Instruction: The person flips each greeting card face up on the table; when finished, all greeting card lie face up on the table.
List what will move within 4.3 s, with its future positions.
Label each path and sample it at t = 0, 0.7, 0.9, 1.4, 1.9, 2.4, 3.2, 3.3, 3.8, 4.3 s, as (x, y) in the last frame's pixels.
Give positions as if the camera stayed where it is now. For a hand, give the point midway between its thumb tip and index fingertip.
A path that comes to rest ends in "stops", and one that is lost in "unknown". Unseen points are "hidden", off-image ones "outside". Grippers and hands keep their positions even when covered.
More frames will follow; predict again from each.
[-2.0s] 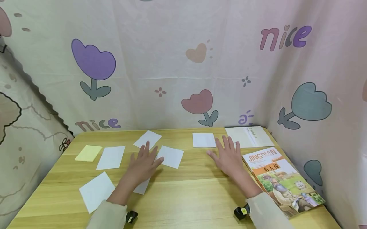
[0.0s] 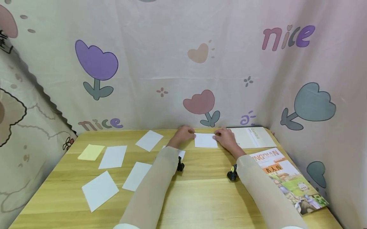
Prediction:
white greeting card with red calligraphy (桃李满天下): (206, 141) (205, 141) (205, 141) (205, 141) (205, 140) (203, 138) (193, 145) (191, 148) (188, 157) (189, 163)
left hand: (192, 135) (192, 135) (192, 136) (191, 136) (190, 134) (189, 132) (176, 136) (174, 139) (170, 148) (173, 150)
right hand: (211, 136) (211, 136) (211, 136) (211, 135) (211, 133) (210, 130) (202, 136) (201, 138) (199, 148) (199, 155)

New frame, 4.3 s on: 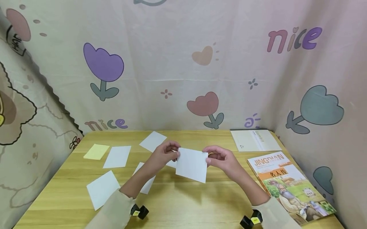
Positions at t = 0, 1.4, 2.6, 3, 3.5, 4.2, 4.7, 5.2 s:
white greeting card with red calligraphy (桃李满天下): (192, 165) (198, 155) (200, 165) (195, 158) (193, 148) (201, 157) (208, 155) (211, 154)
left hand: (176, 152) (194, 165) (187, 159) (179, 150) (174, 144) (185, 143) (193, 145) (196, 146)
right hand: (201, 157) (205, 157) (203, 154) (203, 153) (206, 149) (213, 151) (218, 148) (218, 147)

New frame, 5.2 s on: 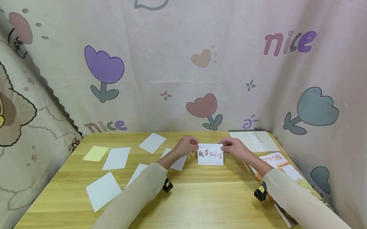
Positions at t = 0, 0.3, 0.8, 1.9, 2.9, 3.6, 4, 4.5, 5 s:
left hand: (196, 147) (196, 148) (195, 150) (168, 146) (162, 151) (163, 151) (163, 152) (163, 152) (165, 150)
right hand: (217, 147) (217, 148) (216, 150) (187, 152) (179, 157) stops

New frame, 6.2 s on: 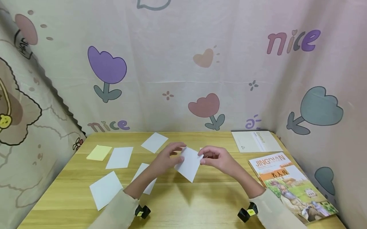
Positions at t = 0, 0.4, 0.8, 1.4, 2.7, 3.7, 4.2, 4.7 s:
white greeting card with pink flowers: (190, 163) (195, 156) (198, 162) (200, 170) (198, 165) (213, 178) (217, 180) (216, 179)
left hand: (182, 154) (191, 160) (193, 163) (188, 161) (186, 158) (199, 171) (203, 171) (201, 172)
right hand: (197, 160) (199, 155) (199, 153) (199, 154) (200, 151) (217, 167) (222, 171) (221, 171)

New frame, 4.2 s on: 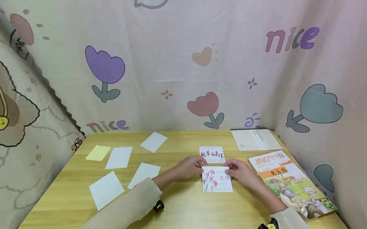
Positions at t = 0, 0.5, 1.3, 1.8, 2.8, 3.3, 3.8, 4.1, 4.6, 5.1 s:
white greeting card with red calligraphy (师恩难忘): (144, 174) (144, 174) (144, 174) (144, 174) (144, 174) (144, 174) (144, 177) (145, 176) (153, 172) (169, 170)
left hand: (203, 170) (201, 171) (198, 168) (163, 161) (138, 167) (138, 168) (137, 167) (137, 166) (145, 159) (161, 158)
right hand: (222, 170) (221, 170) (221, 166) (180, 166) (153, 170) (153, 170) (154, 168) (153, 167) (159, 162) (177, 160)

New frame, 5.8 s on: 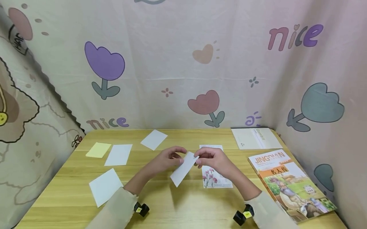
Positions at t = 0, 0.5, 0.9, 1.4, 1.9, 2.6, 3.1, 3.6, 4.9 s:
white greeting card with red calligraphy (师恩难忘): (183, 169) (193, 153) (194, 156) (190, 161) (187, 158) (184, 153) (185, 152) (185, 153) (182, 154)
left hand: (181, 157) (185, 158) (182, 156) (176, 151) (173, 149) (171, 145) (173, 145) (173, 147) (139, 138)
right hand: (193, 161) (203, 148) (203, 147) (198, 150) (193, 148) (190, 145) (190, 145) (190, 147) (162, 136)

